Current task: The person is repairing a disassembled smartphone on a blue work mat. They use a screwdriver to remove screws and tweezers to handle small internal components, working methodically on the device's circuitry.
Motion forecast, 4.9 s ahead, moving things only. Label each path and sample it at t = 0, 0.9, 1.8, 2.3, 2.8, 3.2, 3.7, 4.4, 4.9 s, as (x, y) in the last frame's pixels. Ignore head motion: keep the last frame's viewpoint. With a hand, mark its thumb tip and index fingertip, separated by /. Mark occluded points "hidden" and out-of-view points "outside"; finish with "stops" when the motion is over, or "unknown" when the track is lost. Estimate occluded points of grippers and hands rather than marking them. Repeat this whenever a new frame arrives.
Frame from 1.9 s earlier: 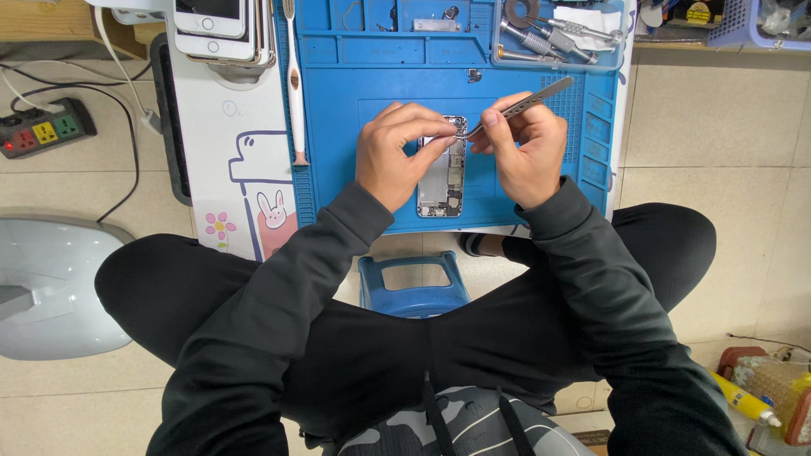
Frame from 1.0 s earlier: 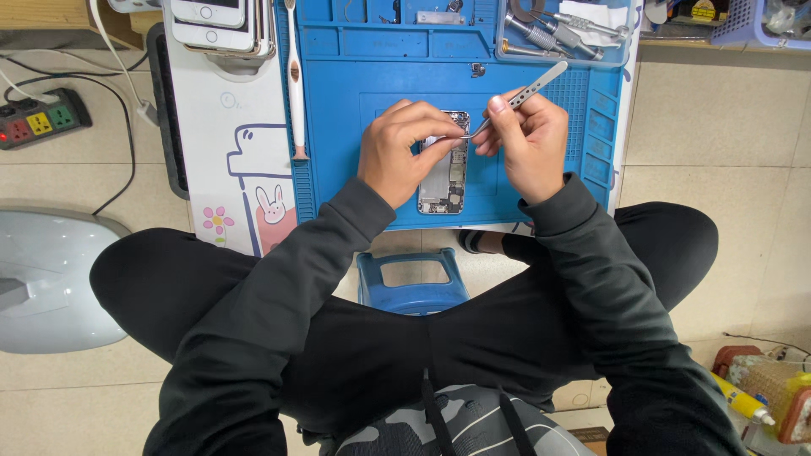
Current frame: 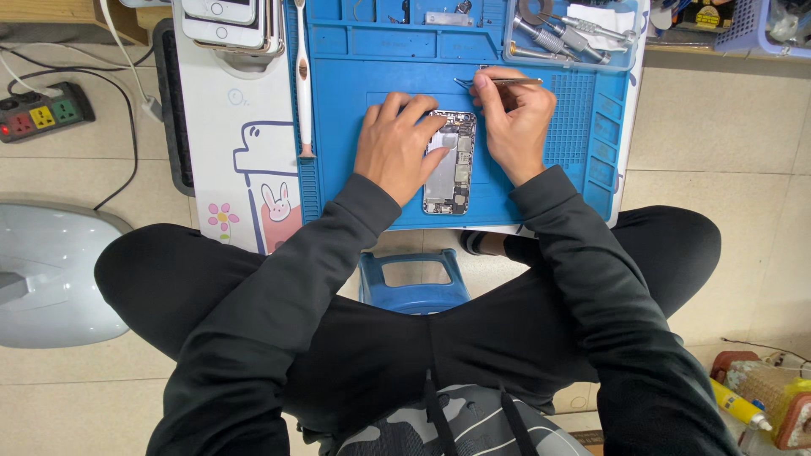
opened smartphone chassis: (449, 162) (450, 163) (449, 163) (435, 147) (416, 135) stops
metal tweezers: (501, 81) (555, 133) (547, 118) stops
silver precision screwdriver: (578, 44) (578, 44) (578, 44) (608, 44) (524, 114) (500, 117) (495, 118) (486, 126) (468, 123)
left hand: (445, 148)/(441, 123) (456, 167)/(455, 129) (482, 183)/(455, 126) (427, 178)/(448, 150) (445, 161)/(449, 132) (446, 157)/(453, 130) (445, 158)/(454, 129) (444, 156)/(454, 127) (443, 157)/(444, 131)
right hand: (481, 76)/(474, 83) (553, 121)/(546, 109) (586, 35)/(596, 31) (592, 45)/(604, 33) (507, 117)/(509, 115) (482, 124)/(481, 118) (477, 125)/(477, 116) (458, 124)/(473, 107) (462, 117)/(498, 140)

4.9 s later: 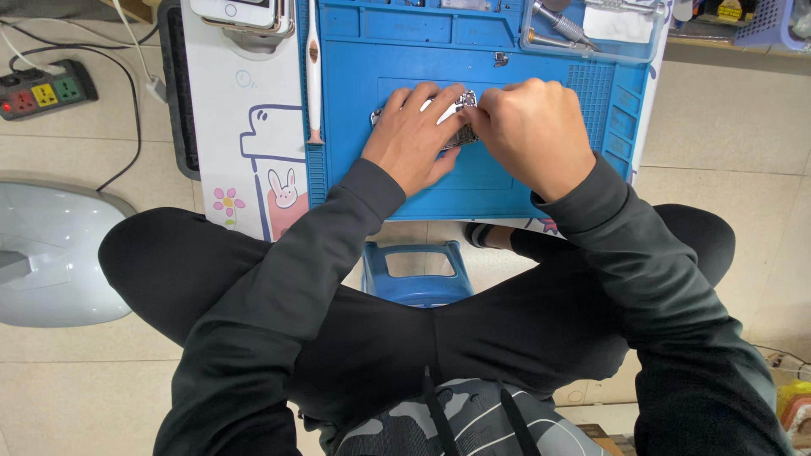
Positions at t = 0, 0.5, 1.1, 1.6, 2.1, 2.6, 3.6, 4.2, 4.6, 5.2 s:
silver precision screwdriver: (483, 111) (491, 115) (485, 109) (492, 114) (488, 106) (486, 116) (494, 96) (487, 104) (483, 109) (486, 114)
right hand: (476, 105)/(512, 130) (489, 110)/(492, 114) (472, 111)/(490, 111) (488, 111)/(492, 112) (480, 98)/(496, 104) (504, 112)/(486, 118) (490, 87)/(496, 90) (475, 102)/(490, 93) (468, 110)/(503, 113) (472, 118)/(496, 97)

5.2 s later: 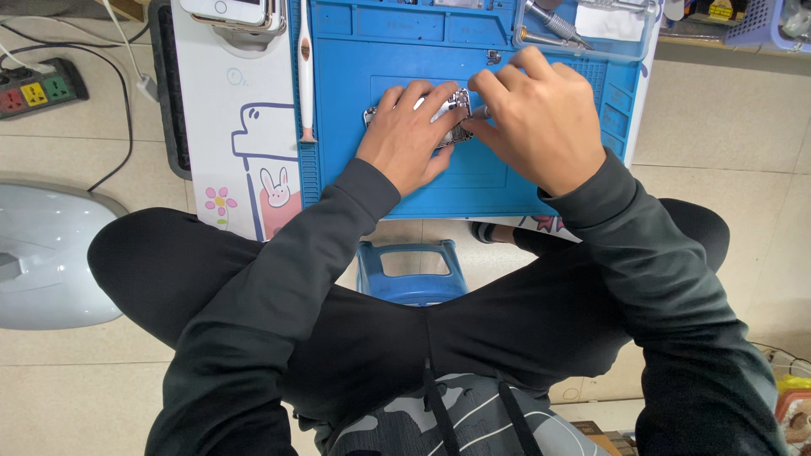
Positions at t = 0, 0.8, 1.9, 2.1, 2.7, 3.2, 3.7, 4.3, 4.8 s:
silver precision screwdriver: (480, 111) (481, 114) (481, 113) (480, 115) (479, 107) (478, 109) (481, 111) (521, 107) (545, 120)
right hand: (466, 116)/(489, 95) (490, 102)/(481, 109) (471, 112)/(514, 121) (475, 115)/(505, 112) (465, 103)/(500, 116) (468, 106)/(488, 110) (488, 105)/(476, 103) (503, 110)/(520, 91) (505, 123)/(531, 115)

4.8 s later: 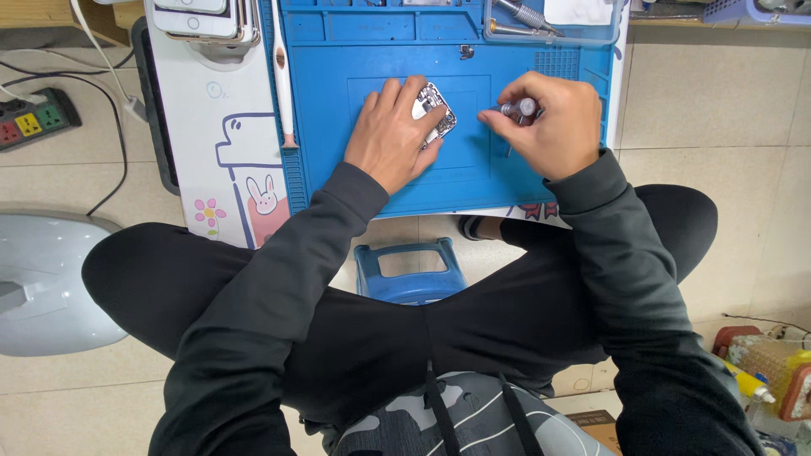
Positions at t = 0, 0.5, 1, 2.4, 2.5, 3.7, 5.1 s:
opened smartphone chassis: (408, 128) (415, 146) (413, 146) (414, 152) (413, 152) (413, 155) (428, 158)
silver precision screwdriver: (518, 109) (492, 92) (477, 95) (453, 95) (452, 95) (452, 100) (461, 102)
left hand: (438, 137)/(440, 109) (445, 142)/(430, 113) (445, 142)/(429, 115) (441, 149)/(419, 120) (427, 140)/(420, 116) (427, 108)/(424, 98) (429, 114)/(424, 104)
right hand: (480, 115)/(504, 105) (471, 95)/(467, 91) (456, 101)/(455, 97) (445, 87)/(458, 86) (457, 81)/(450, 80) (440, 92)/(438, 80) (454, 99)/(455, 92)

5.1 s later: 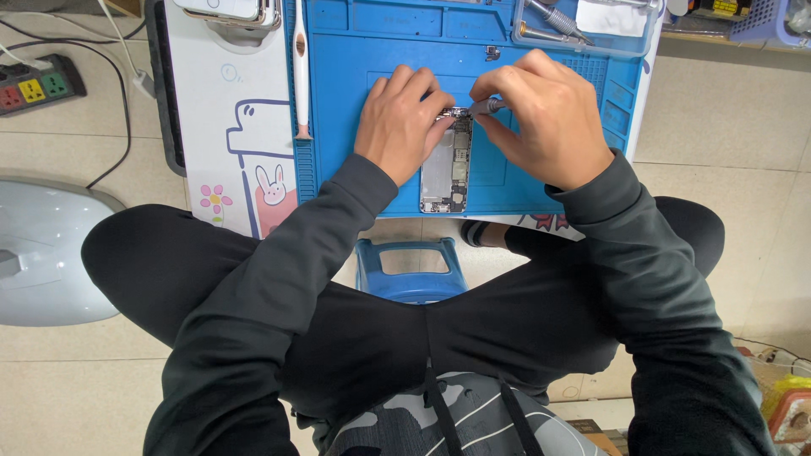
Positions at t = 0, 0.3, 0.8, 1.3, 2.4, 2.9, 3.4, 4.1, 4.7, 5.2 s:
metal tweezers: hidden (542, 122) (542, 122) (542, 122) (530, 98) (504, 108) (504, 107) (505, 106) (519, 94) (521, 56)
silver precision screwdriver: (488, 106) (525, 85) (632, 2) (604, 18) stops
right hand: (480, 102)/(482, 96) (499, 90)/(524, 78) outside (588, 17)/outside (505, 102)/(507, 100) (486, 116)/(488, 107) (485, 114)/(486, 105) (484, 113)/(484, 106) (497, 96)/(493, 98) (502, 56)/(505, 54)

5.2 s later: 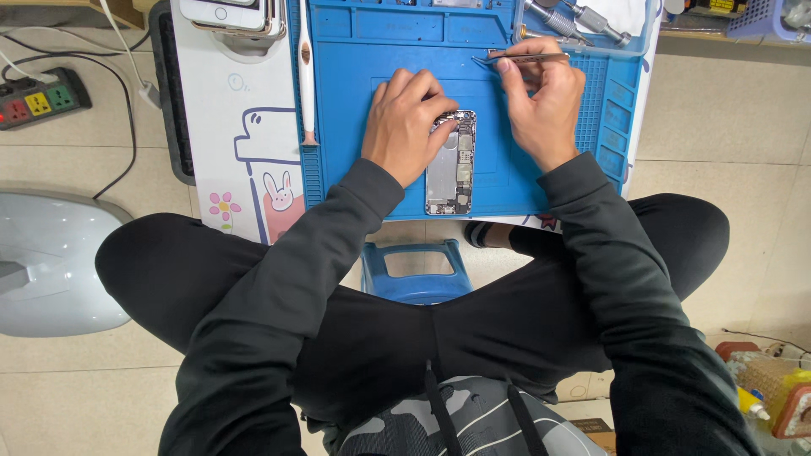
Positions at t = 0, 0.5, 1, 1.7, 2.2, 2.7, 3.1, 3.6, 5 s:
metal tweezers: (522, 58) (518, 59) (561, 70) (540, 107) stops
silver precision screwdriver: (594, 22) (594, 22) (594, 22) (594, 22) (594, 18) (548, 78) (503, 90) (490, 98) (478, 103)
left hand: (455, 122)/(453, 110) (456, 122)/(452, 108) (456, 122)/(453, 109) (452, 119)/(445, 119) (446, 113)/(440, 115) (449, 119)/(443, 115) (449, 119)/(460, 94) (451, 118)/(456, 104) (452, 116)/(455, 112)
right hand: (503, 58)/(506, 56) (498, 62)/(501, 58) (543, 67)/(548, 63) (560, 85)/(554, 71) (591, 24)/(606, 7) (529, 84)/(534, 73) (484, 99)/(487, 91) (469, 110)/(472, 96) (465, 94)/(483, 97)

